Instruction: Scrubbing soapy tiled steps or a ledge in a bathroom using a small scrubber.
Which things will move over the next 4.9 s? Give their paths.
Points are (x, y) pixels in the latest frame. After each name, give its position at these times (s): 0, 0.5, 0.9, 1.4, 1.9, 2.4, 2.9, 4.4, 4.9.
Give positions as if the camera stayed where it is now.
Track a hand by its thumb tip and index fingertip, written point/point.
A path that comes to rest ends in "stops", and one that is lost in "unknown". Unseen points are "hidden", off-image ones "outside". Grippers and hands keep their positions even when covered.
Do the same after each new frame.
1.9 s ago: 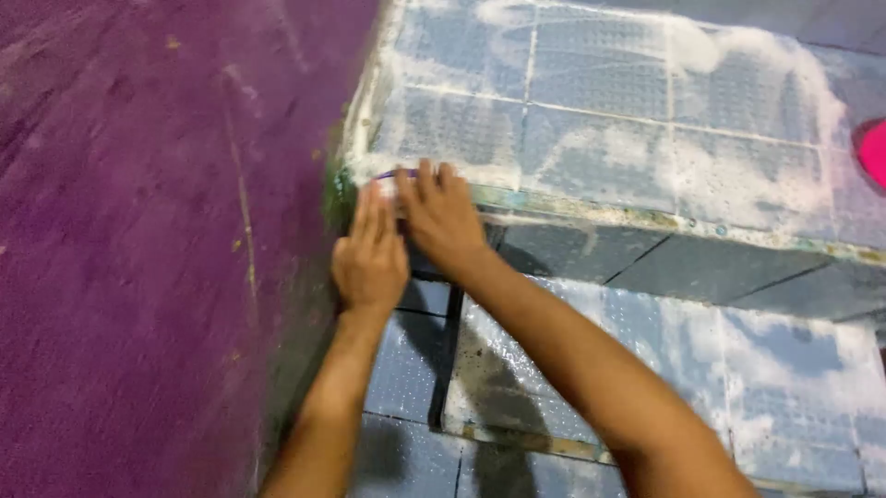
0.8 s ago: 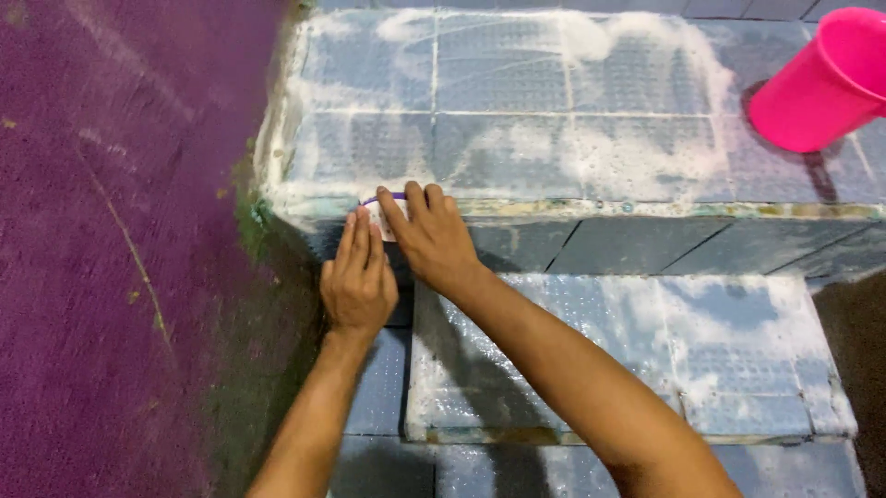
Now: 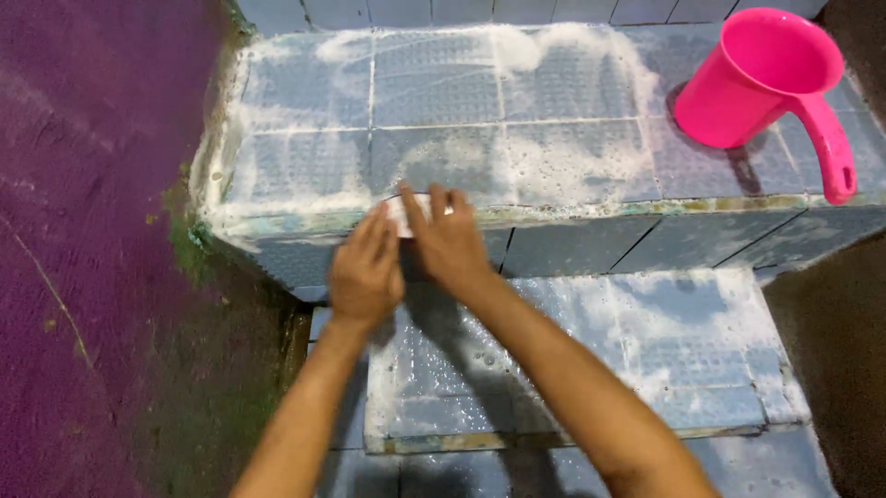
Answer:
small white and purple scrub brush: (411, 214) (598, 204) (441, 213) (529, 213) (420, 213) (571, 215) (410, 222) (522, 219) (423, 221)
left hand: (389, 253)/(398, 222) (590, 228)/(589, 205) (429, 232)/(428, 221) (516, 231)/(516, 216) (404, 237)/(406, 209) (557, 233)/(565, 203) (398, 246)/(397, 213) (508, 242)/(508, 214) (413, 246)/(411, 215)
right hand: (413, 226)/(405, 188) (590, 233)/(606, 175) (449, 226)/(440, 187) (521, 243)/(531, 184) (424, 221)/(420, 189) (576, 224)/(576, 188) (418, 232)/(408, 198) (531, 226)/(526, 196) (433, 228)/(423, 200)

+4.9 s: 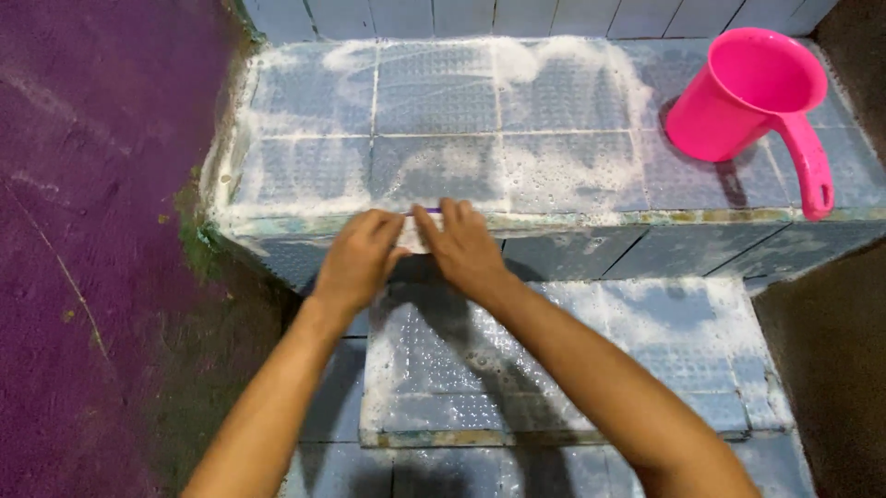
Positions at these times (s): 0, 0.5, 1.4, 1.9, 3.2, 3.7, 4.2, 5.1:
small white and purple scrub brush: (417, 228) (539, 228) (504, 229) (462, 225) (372, 225) (327, 228) (425, 230) (361, 234)
left hand: (406, 252)/(404, 222) (521, 246)/(527, 214) (487, 244)/(492, 215) (446, 243)/(450, 210) (363, 244)/(362, 213) (319, 248)/(315, 218) (404, 238)/(411, 220) (344, 245)/(348, 227)
right hand: (427, 235)/(417, 208) (544, 250)/(539, 201) (509, 238)/(504, 209) (474, 233)/(465, 202) (391, 235)/(375, 200) (338, 230)/(326, 202) (435, 247)/(425, 206) (374, 238)/(362, 214)

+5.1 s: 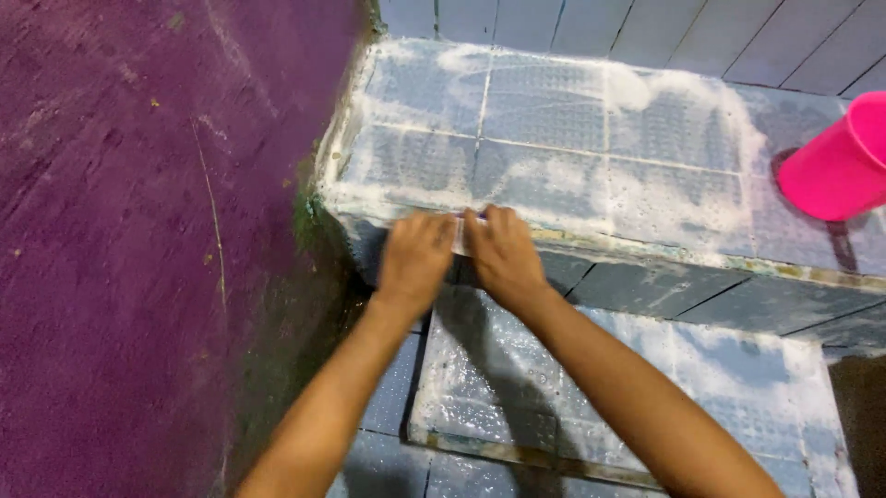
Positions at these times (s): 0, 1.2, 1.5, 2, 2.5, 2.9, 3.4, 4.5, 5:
small white and purple scrub brush: (462, 232) (426, 228) (435, 227) (335, 197) (539, 240) (448, 218) (427, 222) (412, 215) (684, 252)
left hand: (446, 240)/(455, 223) (402, 251)/(415, 226) (407, 249)/(422, 221) (326, 242)/(330, 209) (530, 246)/(533, 241) (438, 233)/(438, 221) (414, 240)/(419, 230) (409, 235)/(409, 219) (668, 258)/(673, 255)
right hand: (471, 238)/(465, 213) (436, 236)/(423, 207) (451, 241)/(436, 206) (347, 206)/(333, 176) (552, 251)/(541, 217) (458, 235)/(447, 201) (430, 227)/(427, 202) (418, 221)/(411, 191) (668, 269)/(687, 227)

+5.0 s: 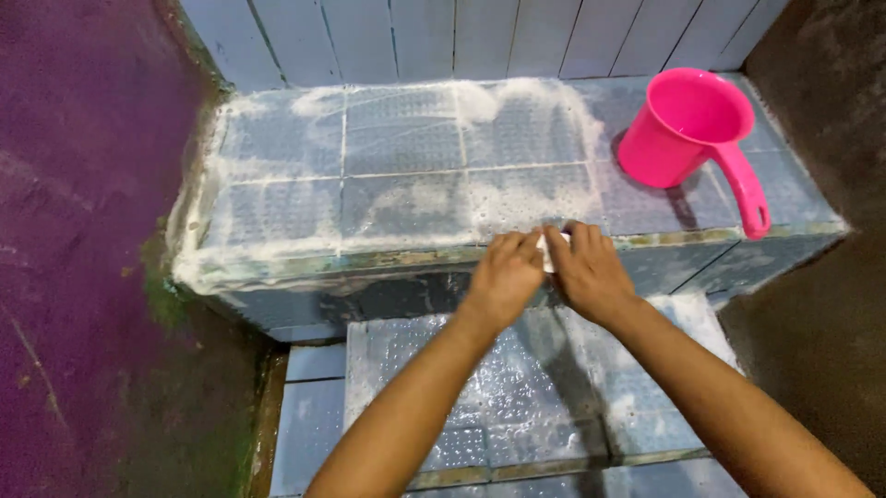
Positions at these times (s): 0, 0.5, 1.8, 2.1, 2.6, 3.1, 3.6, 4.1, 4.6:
small white and purple scrub brush: (550, 250) (392, 253) (450, 249) (530, 244) (634, 237) (519, 249) (717, 243) (591, 253) (595, 248)
left hand: (536, 259)/(540, 256) (382, 273)/(386, 263) (443, 269)/(444, 256) (520, 263)/(524, 248) (624, 250)/(625, 239) (506, 266)/(510, 254) (713, 246)/(712, 247) (586, 275)/(583, 258) (580, 263)/(583, 253)
right hand: (543, 269)/(548, 226) (396, 259)/(385, 233) (452, 261)/(443, 228) (530, 256)/(520, 220) (623, 262)/(628, 213) (507, 273)/(515, 224) (708, 266)/(727, 221) (574, 276)/(587, 237) (587, 271)/(591, 226)

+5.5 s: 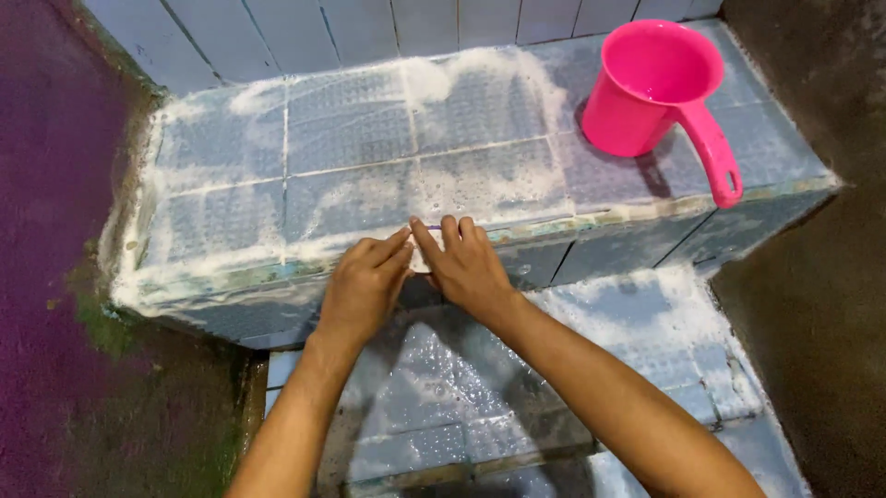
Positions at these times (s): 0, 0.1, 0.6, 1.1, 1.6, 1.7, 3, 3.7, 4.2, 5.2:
small white and purple scrub brush: (424, 248) (436, 248) (600, 223) (397, 253) (532, 231) (577, 228) (559, 228) (334, 275) (576, 229) (434, 247)
left hand: (410, 271)/(411, 249) (421, 269)/(423, 249) (586, 233)/(586, 219) (383, 277)/(382, 259) (514, 249)/(519, 234) (559, 246)/(561, 228) (541, 239)/(542, 230) (327, 302)/(318, 283) (569, 238)/(563, 227) (425, 268)/(421, 249)
right hand: (427, 268)/(415, 220) (442, 275)/(426, 222) (591, 249)/(593, 193) (404, 264)/(386, 229) (530, 254)/(520, 203) (571, 251)/(569, 203) (547, 252)/(551, 202) (339, 281)/(319, 249) (566, 251)/(569, 204) (440, 260)/(424, 224)

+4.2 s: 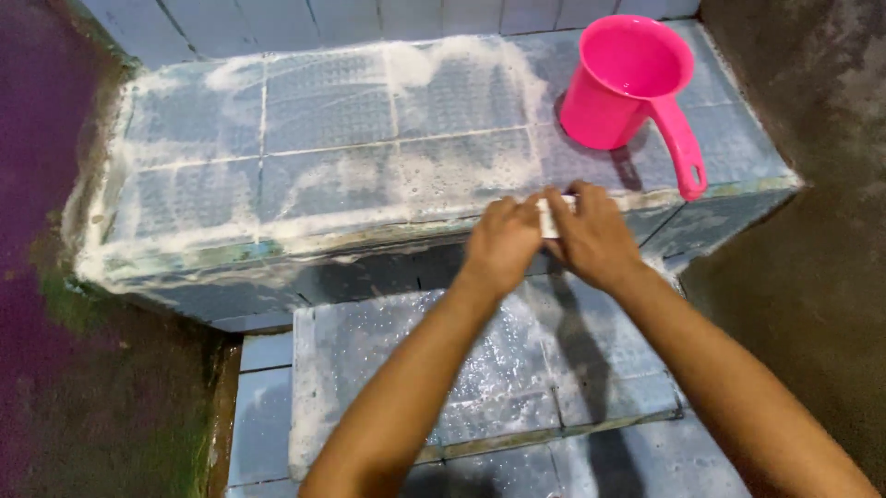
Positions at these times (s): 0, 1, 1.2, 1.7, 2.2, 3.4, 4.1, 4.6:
small white and purple scrub brush: (552, 216) (412, 229) (505, 218) (471, 225) (289, 217) (374, 81) (432, 91) (424, 77)
left hand: (545, 225)/(541, 213) (402, 250)/(399, 231) (491, 229)/(492, 219) (448, 235)/(454, 231) (262, 227)/(274, 212) (370, 98)/(367, 83) (415, 102)/(413, 90) (412, 84)/(418, 72)
right hand: (542, 238)/(547, 191) (417, 242)/(402, 205) (506, 245)/(496, 193) (473, 249)/(463, 201) (291, 244)/(278, 189) (371, 99)/(372, 63) (423, 108)/(428, 78) (423, 89)/(423, 54)

